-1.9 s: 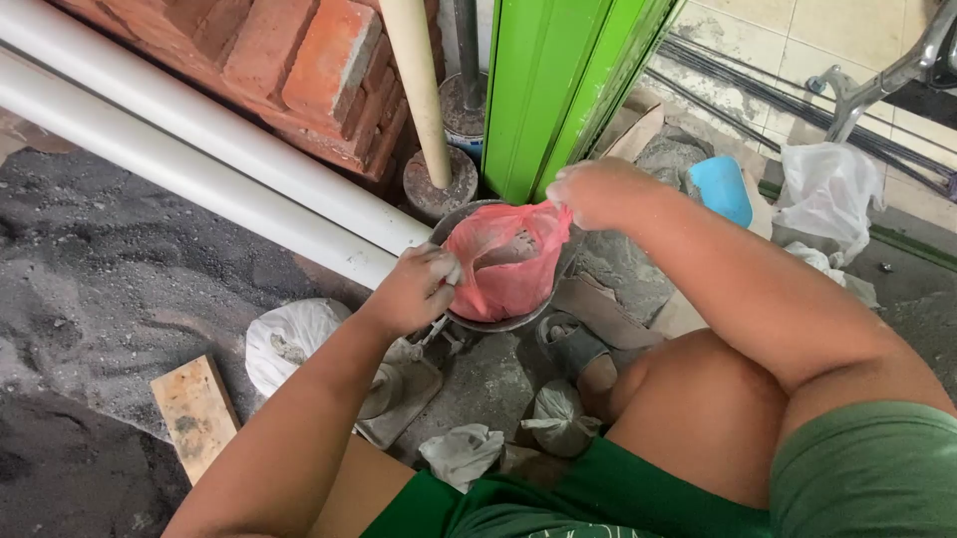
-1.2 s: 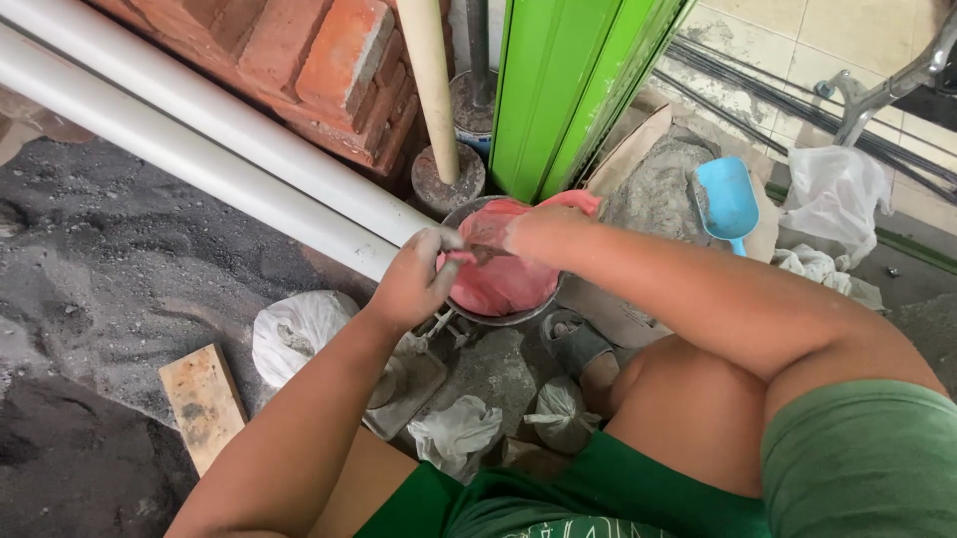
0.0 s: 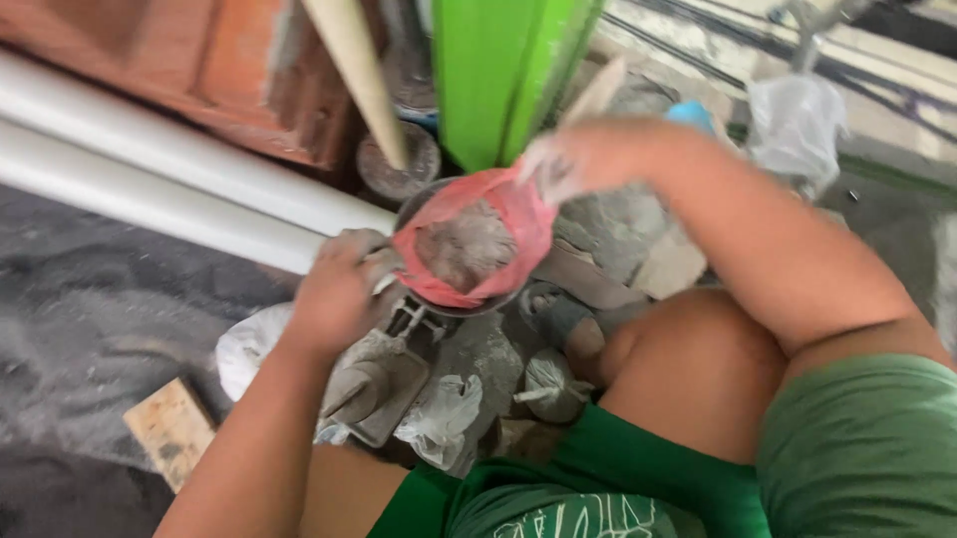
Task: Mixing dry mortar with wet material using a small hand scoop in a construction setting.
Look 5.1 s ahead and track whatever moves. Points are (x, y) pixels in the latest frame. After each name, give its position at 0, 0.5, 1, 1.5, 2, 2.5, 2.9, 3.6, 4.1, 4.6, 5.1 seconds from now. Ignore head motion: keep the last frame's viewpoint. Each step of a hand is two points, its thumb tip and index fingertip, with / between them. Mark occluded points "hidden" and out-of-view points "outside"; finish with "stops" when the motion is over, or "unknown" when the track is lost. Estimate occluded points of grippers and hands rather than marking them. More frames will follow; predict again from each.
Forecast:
blue plastic scoop: (689, 117) (695, 146) (696, 124) (683, 133) (670, 136) (718, 141) (690, 130) (670, 141) (693, 159) (726, 160) (560, 234)
left hand: (397, 289)/(397, 269) (396, 292)/(408, 271) (403, 302)/(405, 282) (389, 311)/(407, 286) (385, 314)/(404, 291) (388, 310)/(410, 287) (395, 305)/(413, 286) (417, 288)/(422, 278) (405, 242)/(413, 241) (400, 230)/(407, 222) (409, 235)/(398, 220)
right hand: (542, 215)/(521, 183) (702, 210)/(729, 194) (687, 180)/(692, 186) (675, 169)/(682, 176) (701, 178)/(699, 182) (712, 183)/(726, 207) (695, 168)/(704, 173) (679, 162)/(705, 175) (714, 172)/(742, 177) (752, 162)/(785, 174) (654, 215)/(670, 255)

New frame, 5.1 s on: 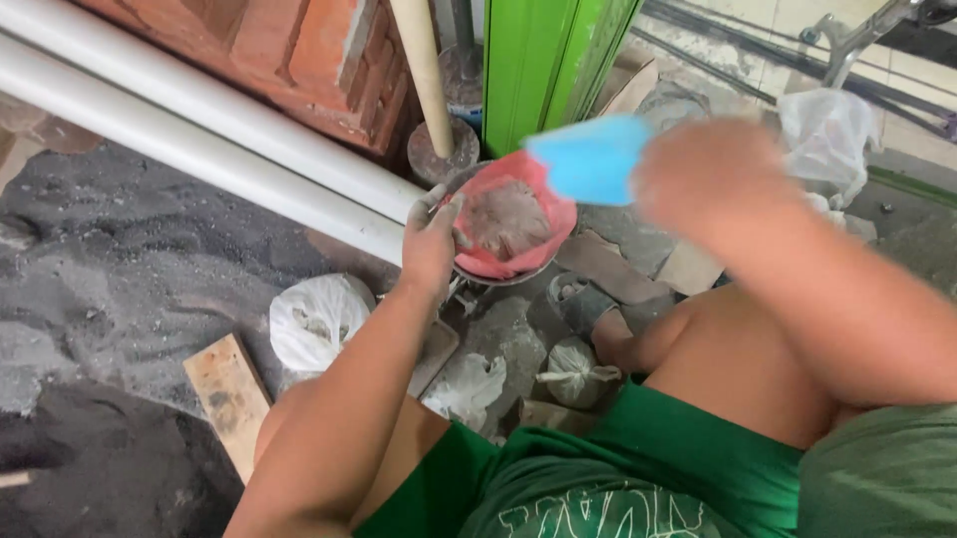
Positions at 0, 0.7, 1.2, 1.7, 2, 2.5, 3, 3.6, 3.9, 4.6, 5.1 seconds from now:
pink plastic bag: (511, 220) (493, 212) (488, 218) (494, 217) (494, 226) (496, 224) (505, 216) stops
blue plastic scoop: (592, 160) (543, 172) (513, 204) (507, 208) (521, 197) (582, 173) (695, 146) (736, 137) (741, 127) (759, 90) (640, 96)
left hand: (456, 199)/(446, 190) (410, 190)/(428, 190) (417, 202)/(429, 198) (422, 202)/(430, 196) (428, 201)/(432, 193) (437, 206)/(434, 195) (441, 211)/(434, 203) (436, 218)/(429, 206) (437, 216)/(430, 205) (441, 221)/(433, 206) (446, 209)/(435, 185)
right hand: (676, 180)/(689, 217) (599, 189)/(604, 208) (550, 194)/(570, 211) (537, 197)/(561, 210) (572, 186)/(591, 204) (628, 172)/(666, 186) (747, 166)/(766, 184) (766, 156)/(773, 166) (772, 150)/(774, 159) (795, 154)/(793, 138) (687, 114)/(732, 153)

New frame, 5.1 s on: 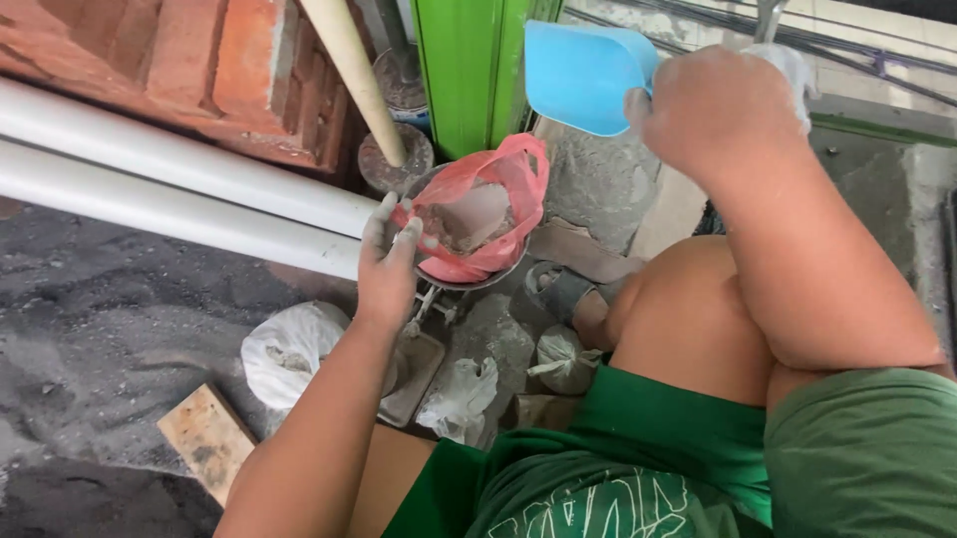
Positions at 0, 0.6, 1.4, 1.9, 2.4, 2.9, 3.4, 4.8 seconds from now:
blue plastic scoop: (588, 78) (495, 199) (469, 189) (485, 196) (476, 213) (487, 210) (489, 209) (629, 135)
left hand: (410, 222)/(394, 198) (409, 216)/(397, 191) (416, 231)/(397, 203) (420, 249)/(399, 248) (419, 240)/(414, 237) (429, 244)/(421, 240) (429, 242)/(418, 237) (419, 224)/(419, 227)
right hand: (638, 90)/(687, 123) (563, 198)/(577, 203) (492, 198)/(526, 203) (510, 191)/(535, 187) (494, 209)/(517, 214) (509, 199)/(532, 215) (526, 207)/(543, 212) (688, 140)/(707, 159)

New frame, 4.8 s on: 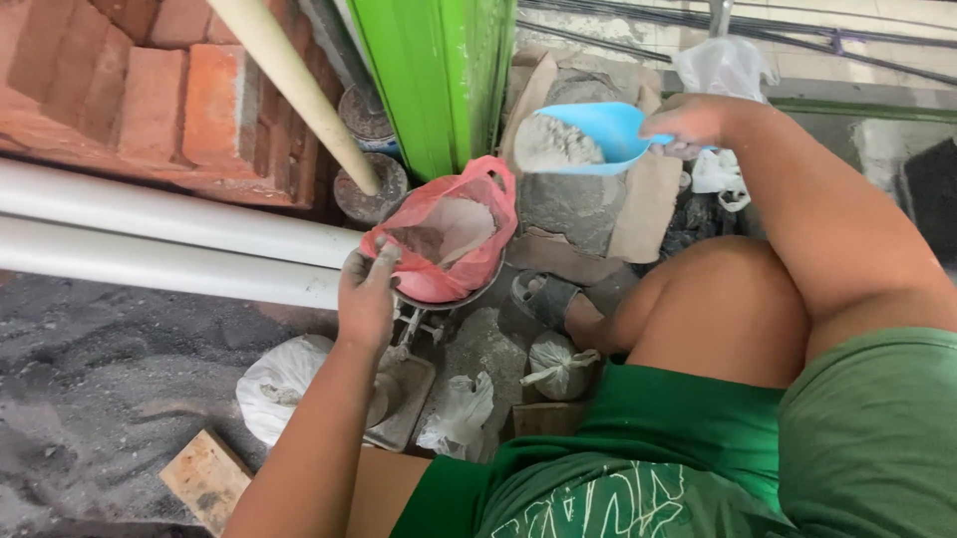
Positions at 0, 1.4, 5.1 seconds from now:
blue plastic scoop: (586, 138) (631, 95) (634, 130)
left hand: (390, 246)/(392, 249) (379, 264)/(382, 261) unknown
right hand: (642, 137)/(663, 153) (664, 117)/(662, 124) (649, 161)/(648, 163)

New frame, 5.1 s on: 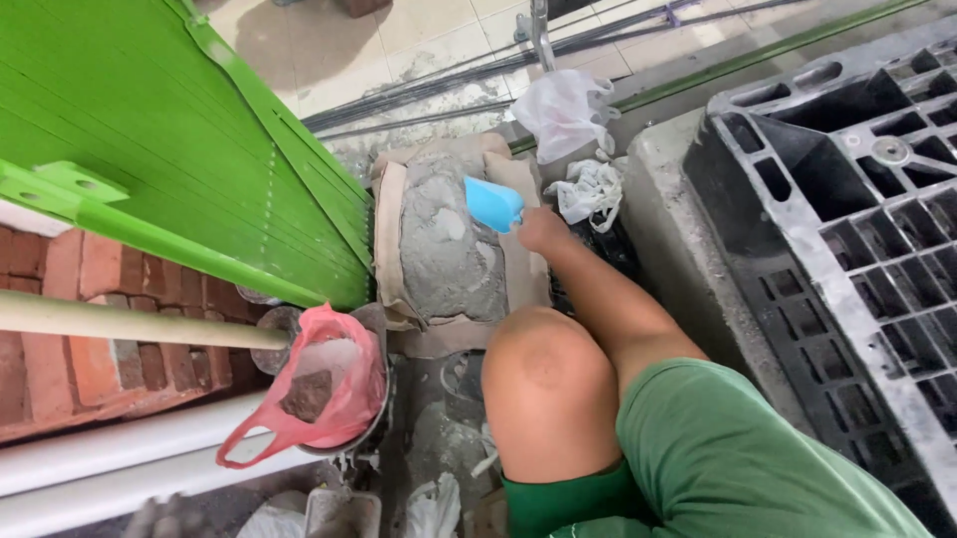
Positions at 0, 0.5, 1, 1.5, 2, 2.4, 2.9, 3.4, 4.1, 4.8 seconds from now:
pink plastic bag: (326, 386) (326, 386) (326, 386) (326, 386) (343, 388) (350, 384) (339, 383) stops
blue plastic scoop: (493, 203) (489, 216) (464, 201) (408, 216) (300, 350) (324, 367) (307, 340) (327, 343) (330, 362) (333, 362)
right hand: (517, 226)/(523, 223) (514, 228)/(519, 232) (506, 200)/(510, 209) (430, 207)/(474, 204) (353, 326)/(372, 317) (373, 339)/(380, 347) (362, 317)/(376, 319) (372, 332)/(386, 342) (349, 334)/(367, 335) (343, 337)/(369, 327)

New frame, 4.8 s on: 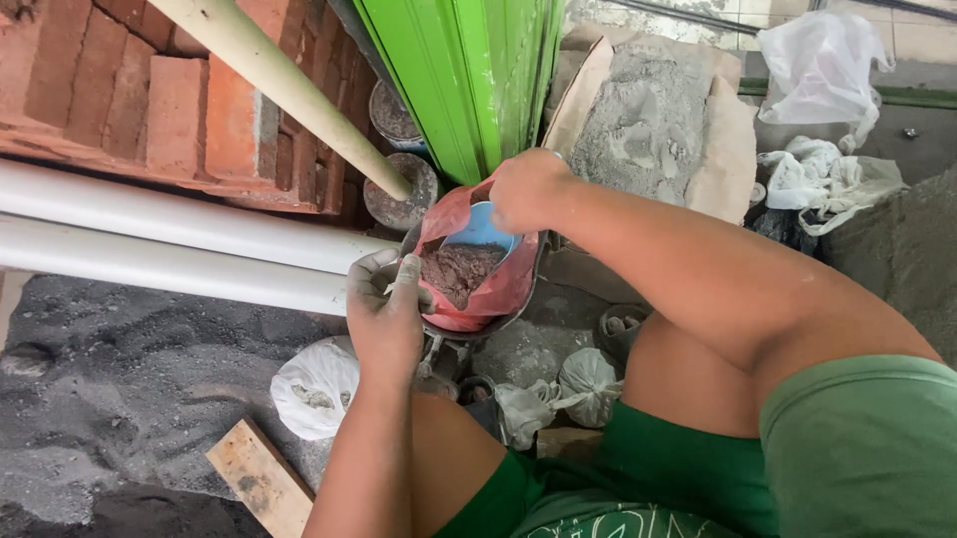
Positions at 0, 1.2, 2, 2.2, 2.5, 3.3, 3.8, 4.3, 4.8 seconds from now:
blue plastic scoop: (476, 239) (496, 233) (651, 171) (692, 150) (697, 137) (699, 98) (687, 88) (706, 95) (702, 97)
left hand: (409, 262)/(396, 259) (402, 252)/(399, 255) (394, 255)/(393, 259) (395, 255)/(395, 257) (387, 252)/(391, 261) (367, 248)/(375, 252) (381, 252)/(384, 256) stops
right hand: (500, 218)/(526, 219) (534, 215)/(561, 230) (716, 160)/(753, 173) (745, 140)/(771, 159) (736, 133)/(749, 156) (733, 108)/(721, 124) (735, 109)/(721, 116) (758, 103)/(748, 119) (758, 97)/(762, 116)

